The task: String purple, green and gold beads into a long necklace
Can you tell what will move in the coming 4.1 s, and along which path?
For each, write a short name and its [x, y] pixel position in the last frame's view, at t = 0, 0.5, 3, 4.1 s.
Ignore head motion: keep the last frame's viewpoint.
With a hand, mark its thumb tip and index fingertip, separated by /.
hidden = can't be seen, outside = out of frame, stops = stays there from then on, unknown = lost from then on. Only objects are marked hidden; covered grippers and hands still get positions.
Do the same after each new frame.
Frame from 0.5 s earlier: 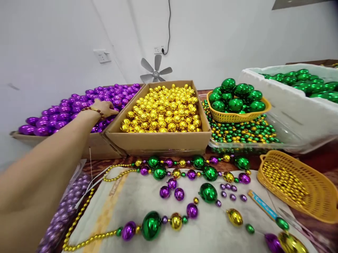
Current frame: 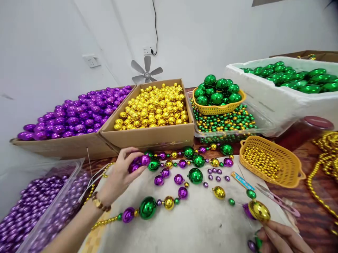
oval purple bead: [135, 166] [137, 185] [148, 177] [148, 177]
oval purple bead: [144, 160] [144, 178] [168, 181] [168, 181]
round purple bead: hidden [156, 179] [237, 194] [251, 187]
left hand: [142, 161]/[141, 151] [148, 181]/[144, 172] [236, 188]/[240, 177] [258, 191]/[248, 177]

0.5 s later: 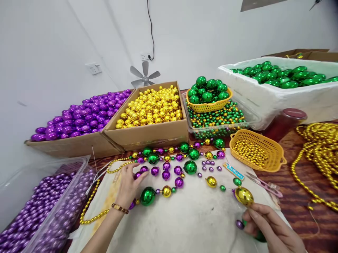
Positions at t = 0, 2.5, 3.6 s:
oval purple bead: [137, 175] [147, 168] [147, 168]
oval purple bead: [144, 170] [165, 171] [165, 171]
round purple bead: [155, 170] [220, 174] [234, 170]
left hand: [147, 171]/[144, 165] [217, 168]/[222, 160] [236, 170]/[232, 162]

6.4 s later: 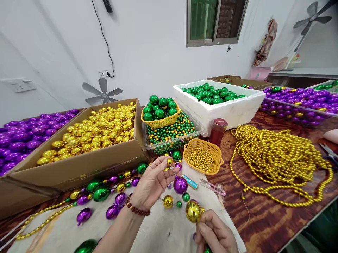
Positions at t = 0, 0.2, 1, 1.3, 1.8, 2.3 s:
strand of purple, green and gold beads: hidden hidden [194, 203] [196, 214] [200, 216] [201, 213]
long threading needle: hidden hidden [193, 168] [222, 182] [236, 183] [247, 172]
round purple bead: hidden hidden [194, 179] [210, 195] [216, 199] [219, 197]
small green bead: hidden hidden [193, 189] [204, 203] [208, 205] [210, 202]
small gold bead: [170, 162] [171, 162] [194, 166] [217, 185] [226, 191] [229, 190]
left hand: [168, 161]/[170, 159] [169, 162]/[171, 160] [194, 167]/[197, 163] [218, 181]/[224, 187] [227, 187]/[233, 194] [230, 185]/[231, 195]

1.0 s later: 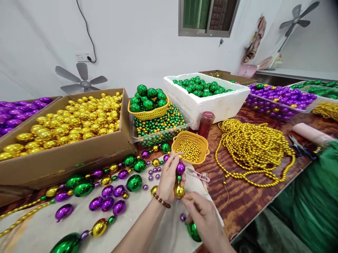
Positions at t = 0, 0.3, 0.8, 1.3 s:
strand of purple, green and gold beads: [179, 191] [181, 200] [185, 202] [185, 199]
long threading needle: [180, 159] [205, 170] [218, 171] [228, 160]
round purple bead: [180, 169] [195, 182] [200, 186] [202, 184]
small green bead: [179, 179] [188, 190] [192, 191] [194, 189]
small gold bead: [181, 157] [202, 173] [209, 178] [211, 177]
left hand: [180, 158]/[184, 154] [202, 170]/[207, 174] [210, 175]/[215, 180] [213, 173]/[213, 181]
right hand: [187, 196]/[185, 201] [207, 169]/[205, 170] [226, 164]/[223, 165] [225, 166]/[221, 165]

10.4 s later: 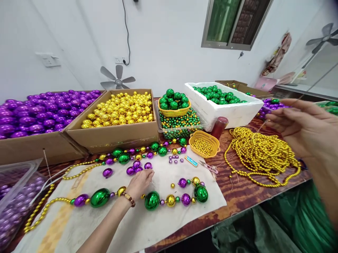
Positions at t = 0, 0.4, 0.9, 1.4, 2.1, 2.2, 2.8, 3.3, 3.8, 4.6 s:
long threading needle: [306, 91] [241, 58] [196, 146] [185, 154] [166, 167] [165, 168] [165, 168] [167, 166] [166, 164] [169, 142]
large green bead: hidden hidden hidden [162, 98] [150, 146] [150, 145] [150, 143] [158, 147] [156, 147] [176, 157]
left hand: [154, 173]/[153, 180] [153, 172]/[154, 167] [164, 108]/[163, 105] [168, 101]/[164, 96] [145, 140]/[152, 141] [145, 140]/[151, 141] [145, 138]/[151, 138] [152, 144]/[155, 137] [150, 145]/[154, 138] [173, 154]/[173, 146]
right hand: [285, 108]/[284, 100] [218, 106]/[216, 102] [204, 153]/[200, 154] unknown

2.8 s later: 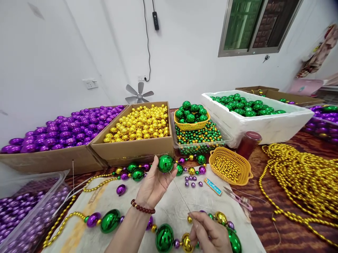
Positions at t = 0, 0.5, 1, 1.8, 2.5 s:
long threading needle: [182, 197] [185, 195] [183, 192] [186, 162] [206, 157]
large green bead: [165, 164] [174, 172] [172, 171] [196, 184] [214, 180]
left hand: [160, 158]/[166, 157] [168, 168]/[170, 157] [165, 169]/[169, 159] [191, 181]/[192, 170] [193, 141]/[195, 142]
right hand: [195, 221]/[188, 219] [192, 207]/[186, 209] [192, 206]/[187, 210] [202, 196]/[200, 202] [219, 189]/[217, 198]

